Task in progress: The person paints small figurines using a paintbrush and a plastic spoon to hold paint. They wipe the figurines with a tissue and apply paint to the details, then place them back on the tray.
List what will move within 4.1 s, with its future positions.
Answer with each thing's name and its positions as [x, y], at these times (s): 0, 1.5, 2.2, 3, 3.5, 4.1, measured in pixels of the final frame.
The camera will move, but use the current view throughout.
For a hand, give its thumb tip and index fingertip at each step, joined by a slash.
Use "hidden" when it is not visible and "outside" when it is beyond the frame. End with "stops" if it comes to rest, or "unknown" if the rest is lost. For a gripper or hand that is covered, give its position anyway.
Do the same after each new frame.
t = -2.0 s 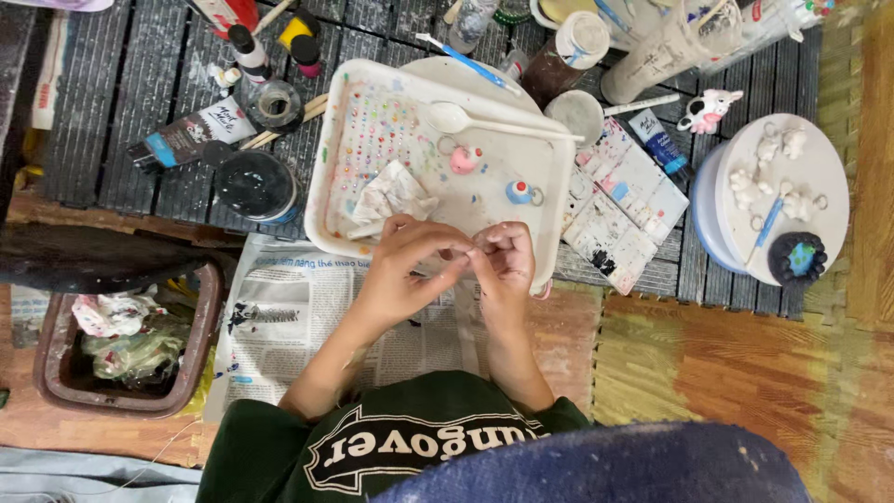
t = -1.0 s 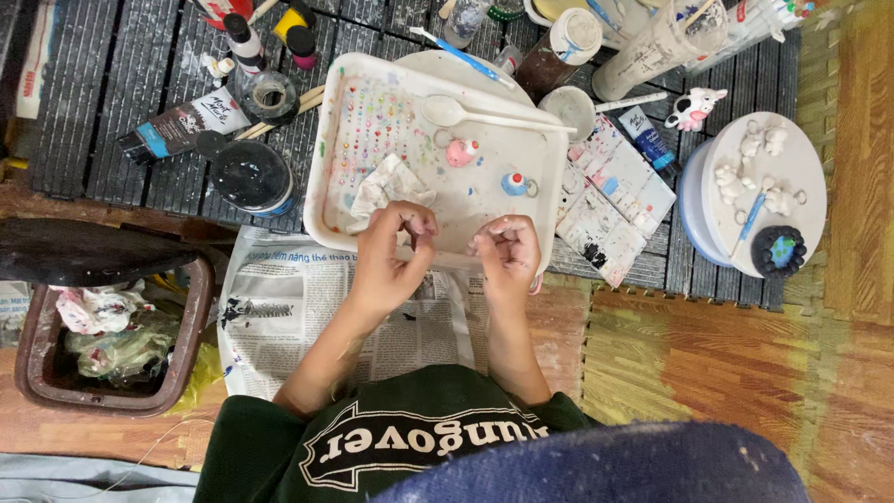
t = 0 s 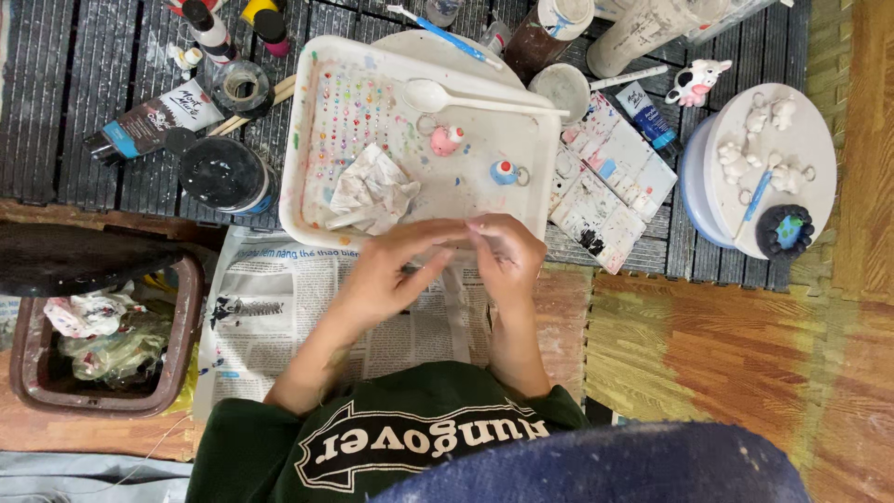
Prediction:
crumpled white tissue: [372, 190] [377, 190] [352, 151] [343, 195] stops
left hand: [442, 253]/[453, 233] [360, 220]/[364, 208] [340, 195]/[333, 167] [393, 237]/[385, 211] [368, 213]/[364, 198] [350, 208]/[341, 191]
right hand: [478, 224]/[479, 222] [400, 220]/[404, 202] [513, 242]/[518, 239] [521, 235]/[525, 230] [502, 257]/[502, 254] [527, 207]/[530, 203]

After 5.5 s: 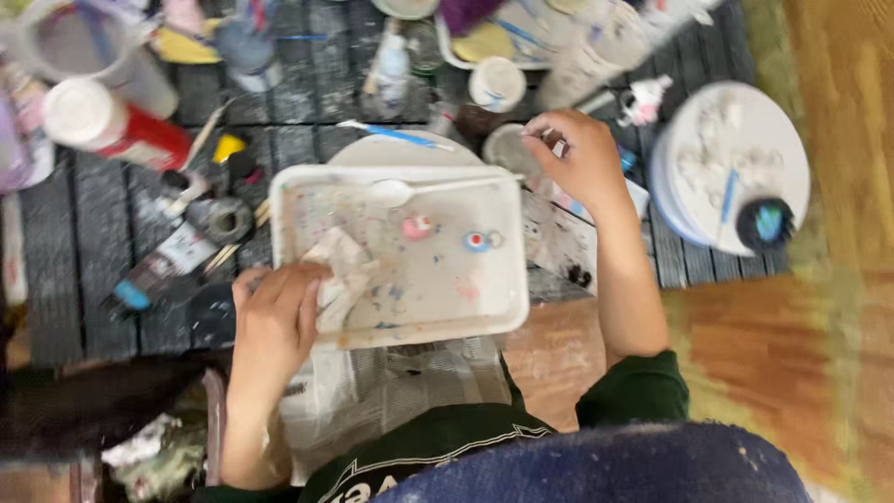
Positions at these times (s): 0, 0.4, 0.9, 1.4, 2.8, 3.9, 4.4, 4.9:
white paint-stained plastic tray: [400, 254] [389, 274] stops
blue paintbrush with orange bristles: hidden hidden hidden [251, 5] [322, 63] [334, 38] [349, 110] [434, 233]
left hand: [315, 284]/[321, 279] [271, 235]/[265, 220] [272, 269]/[255, 253] [277, 266]/[254, 249] [279, 260]/[260, 249] [274, 257]/[253, 245] [332, 276]/[304, 254] [330, 266]/[329, 245]
right hand: [525, 139]/[528, 128] [363, 124]/[370, 112] [244, 69]/[238, 43] outside [313, 75]/[311, 65] [323, 38]/[340, 34] [362, 104]/[371, 101] [449, 228]/[451, 227]

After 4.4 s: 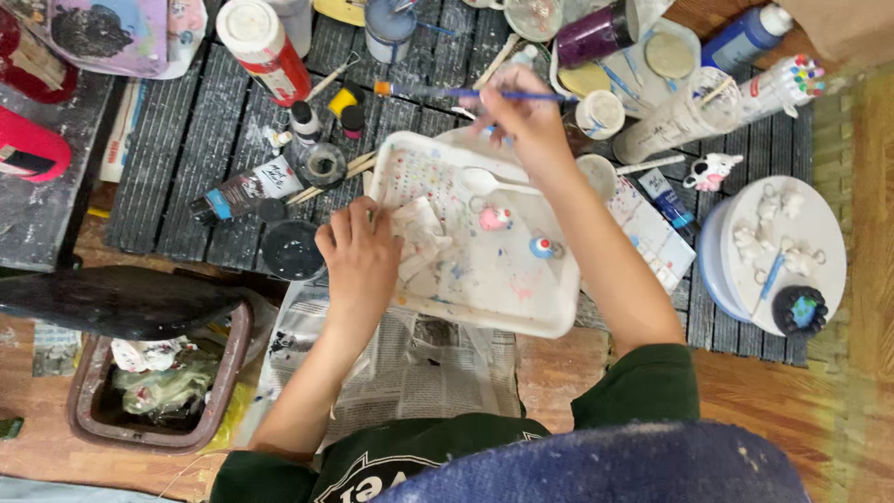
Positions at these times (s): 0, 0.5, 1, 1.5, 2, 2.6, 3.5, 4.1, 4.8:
white paint-stained plastic tray: [475, 235] [475, 235] [475, 235] [475, 235] [475, 235] [475, 235] [475, 235] [498, 187] [506, 184]
crumpled white tissue: [418, 232] [411, 219] [423, 236] [433, 225] [435, 232] [454, 247] [449, 270] [423, 220] [430, 207]
blue paintbrush with orange bristles: [472, 92] [507, 231] [493, 265] [492, 285] [498, 282] [512, 273] [518, 287] [641, 298] [691, 301]
left hand: [397, 239]/[381, 211] [400, 230]/[404, 211] [379, 236]/[403, 226] [432, 242]/[438, 230] [432, 245]/[439, 236] [450, 264]/[449, 225] [434, 267]/[441, 254] [394, 225]/[392, 208] [464, 277]/[469, 265]
right hand: [488, 90]/[494, 91] [524, 232]/[524, 232] [510, 272]/[513, 270] [492, 286]/[497, 282] [503, 284]/[507, 283] [532, 282]/[535, 280] [528, 291]/[534, 290] [668, 300]/[657, 297] [705, 316]/[707, 317]

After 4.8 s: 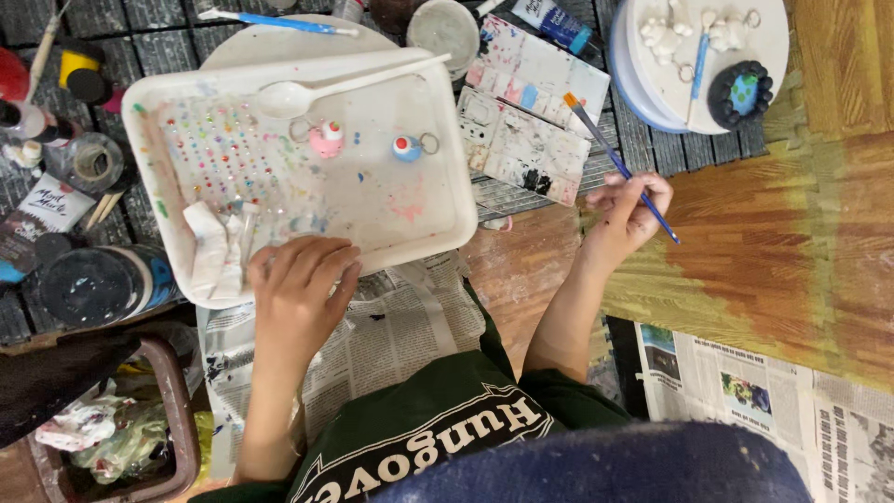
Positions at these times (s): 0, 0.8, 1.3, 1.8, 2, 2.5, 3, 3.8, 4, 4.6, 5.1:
white paint-stained plastic tray: [299, 176] [296, 179] [296, 173] [296, 174] [302, 174] [306, 170] [306, 177] [304, 158] [305, 158] [304, 160] [305, 172]
blue paintbrush with orange bristles: [622, 168] [609, 179] [617, 170] [662, 189] [652, 188] [591, 171] [596, 178] [594, 176] [581, 180] stops
left hand: [355, 264]/[350, 252] [358, 283]/[337, 260] [353, 281]/[334, 258] [349, 279]/[334, 259] [350, 279]/[335, 261] [348, 279]/[339, 261] [337, 276]/[333, 259] [348, 272]/[335, 248] [349, 272]/[334, 246] [357, 272]/[340, 246] [366, 280]/[359, 265]
right hand: [639, 180]/[641, 179] [626, 178]/[622, 179] [629, 171]/[632, 172] [680, 184]/[675, 192] [674, 184]/[670, 192] [598, 170]/[606, 169] [603, 174]/[607, 173] [602, 174]/[602, 169] [591, 175]/[586, 172] [580, 174]/[576, 175] [592, 177]/[586, 178]

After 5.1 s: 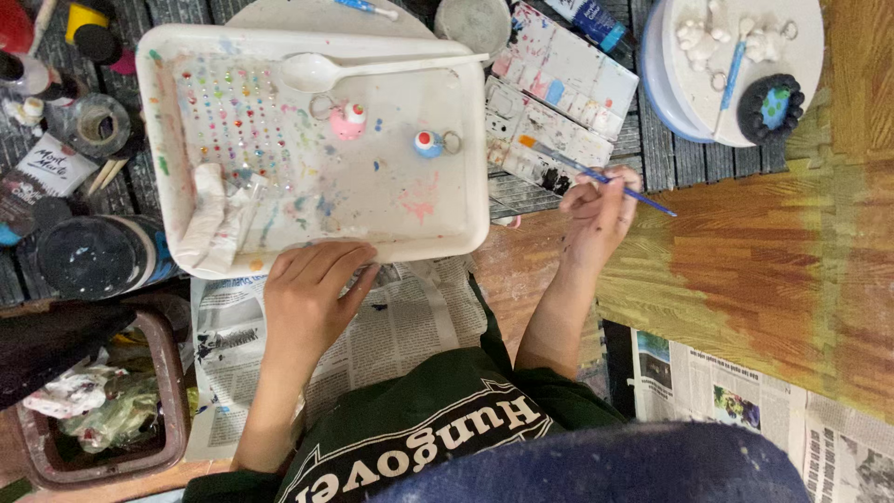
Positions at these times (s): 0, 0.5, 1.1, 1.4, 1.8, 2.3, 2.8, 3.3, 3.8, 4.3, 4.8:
blue paintbrush with orange bristles: [596, 176] [455, 197] [452, 182] [456, 180] [455, 179] [456, 179] [454, 182] [452, 186] [451, 179] stops
right hand: [611, 177]/[604, 178] [448, 195]/[453, 187] [445, 181]/[453, 172] [449, 180]/[456, 169] [449, 179]/[455, 168] [448, 177]/[453, 168] [447, 180]/[450, 171] [446, 182]/[449, 176] [445, 178]/[444, 170] [450, 177]/[452, 169] [453, 179]/[455, 170]

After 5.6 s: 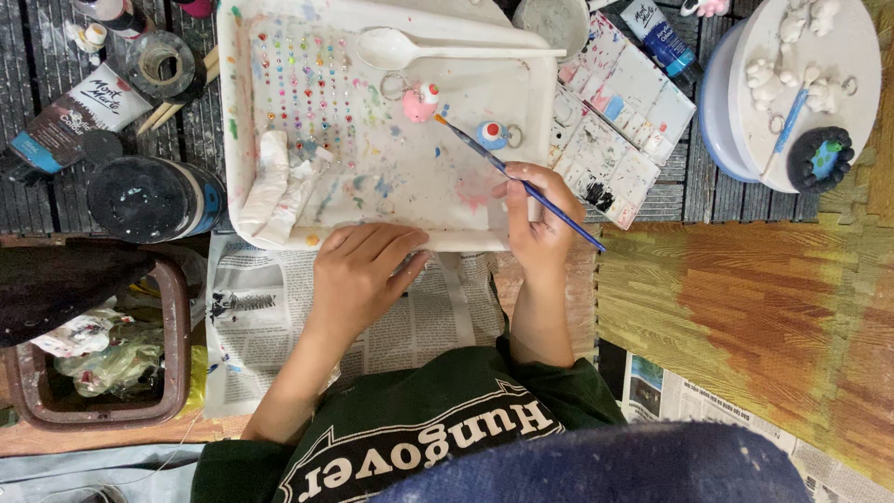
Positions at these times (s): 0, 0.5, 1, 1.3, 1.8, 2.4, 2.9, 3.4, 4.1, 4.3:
white paint-stained plastic tray: [388, 124] [364, 122] [361, 127] [360, 127] [360, 127] [361, 126] [375, 124] [405, 137] [424, 116] [423, 114]
blue paintbrush with orange bristles: [520, 182] [562, 184] [515, 187] [509, 184] [516, 182] [521, 179] [596, 180] [540, 186] [514, 179] [512, 170]
left hand: [424, 253]/[417, 238] [350, 238]/[339, 219] [347, 234]/[328, 206] [348, 233]/[329, 205] [348, 232]/[329, 204] [349, 233]/[330, 207] [392, 266]/[381, 244] [369, 261]/[364, 245] [420, 271]/[420, 249] [424, 279]/[424, 255]
right hand: [516, 179]/[517, 171] [565, 184]/[571, 180] [508, 185]/[522, 179] [505, 182]/[518, 177] [512, 180]/[525, 177] [518, 176]/[529, 172] [605, 185]/[615, 181] [543, 187]/[554, 183] [506, 176]/[516, 172] [503, 168]/[514, 161]

